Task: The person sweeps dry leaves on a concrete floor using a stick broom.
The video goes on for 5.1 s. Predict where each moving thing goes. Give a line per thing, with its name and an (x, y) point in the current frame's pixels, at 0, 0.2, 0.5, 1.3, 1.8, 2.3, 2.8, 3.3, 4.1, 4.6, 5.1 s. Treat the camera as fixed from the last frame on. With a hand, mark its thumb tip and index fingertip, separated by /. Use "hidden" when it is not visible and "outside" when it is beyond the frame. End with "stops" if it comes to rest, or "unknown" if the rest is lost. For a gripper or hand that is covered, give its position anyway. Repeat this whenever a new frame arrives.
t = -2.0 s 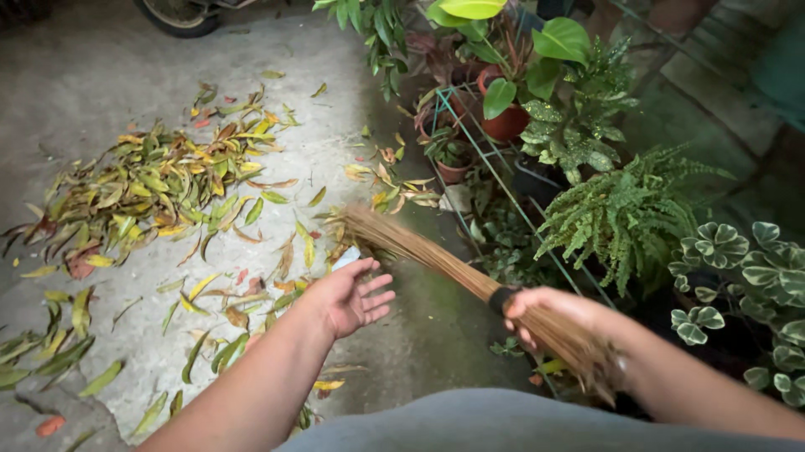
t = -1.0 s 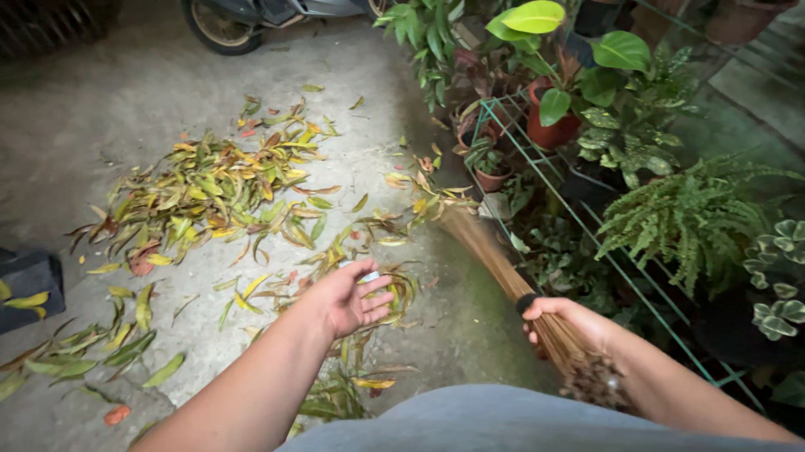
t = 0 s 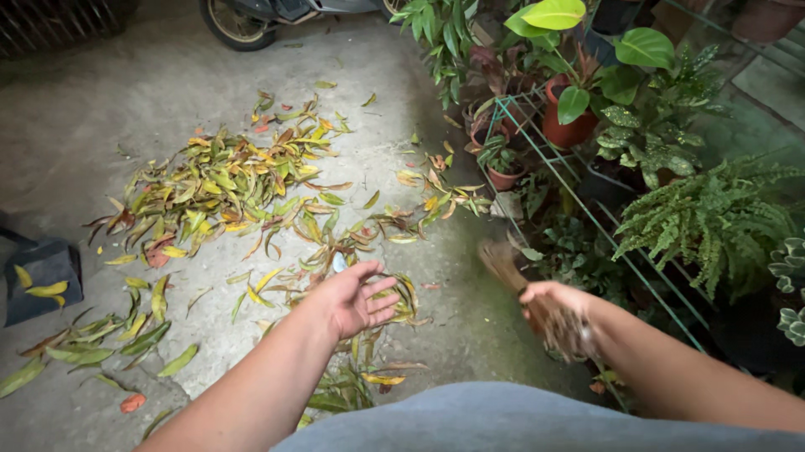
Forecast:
brown stick broom: (533, 296) (551, 288) (563, 276) (537, 209) (546, 196) (547, 198) (511, 230) (508, 273) (495, 332) (528, 334) (496, 378)
loose dry leaves: (377, 229) (393, 218) (390, 212) (419, 191) (391, 195) (385, 192) (364, 206) (340, 225) (340, 225) (340, 225) (339, 255)
left hand: (376, 264)/(382, 271) (383, 261)/(391, 266) (401, 244)/(408, 249) (421, 223)/(426, 228) (419, 221)/(424, 225) (411, 218)/(417, 223) (408, 209)/(414, 212) (371, 241)/(378, 244) (397, 254)/(405, 260) (407, 276)/(415, 280) (411, 345)/(419, 345)
right hand: (525, 297)/(528, 313) (563, 298)/(561, 309) (563, 279)/(563, 292) (543, 219)/(547, 230) (551, 199)/(550, 205) (566, 202)/(564, 210) (522, 234)/(523, 241) (496, 270)/(498, 285) (492, 340)/(492, 355) (525, 346)/(522, 355) (513, 388)/(506, 393)

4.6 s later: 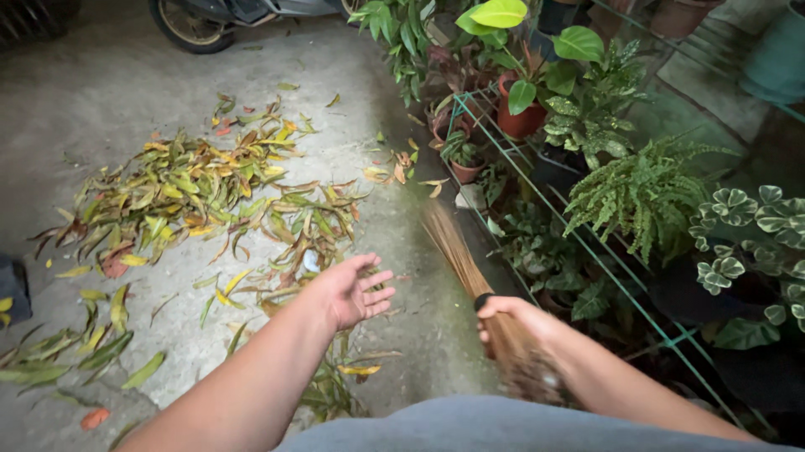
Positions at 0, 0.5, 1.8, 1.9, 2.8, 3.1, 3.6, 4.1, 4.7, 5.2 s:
brown stick broom: (483, 301) (454, 339) (419, 329) (423, 320) (432, 324) (431, 350) (412, 327) (433, 335) (455, 258) (394, 229)
loose dry leaves: (306, 226) (309, 248) (297, 248) (286, 246) (312, 228) stops
left hand: (373, 257)/(381, 261) (378, 320)/(387, 321) (345, 331)/(355, 333) (348, 323)/(359, 325) (450, 300)/(461, 319) (450, 340)/(444, 354) (425, 311)/(422, 325) (449, 321)/(449, 337) (466, 250)/(464, 265) (403, 213)/(408, 228)
right hand: (480, 311)/(479, 320) (469, 346)/(463, 352) (423, 334)/(424, 342) (435, 325)/(429, 332) (441, 324)/(430, 344) (542, 338)/(537, 321) (593, 370)/(581, 353) (639, 372)/(626, 356) (597, 303)/(583, 292) (569, 251)/(562, 244)

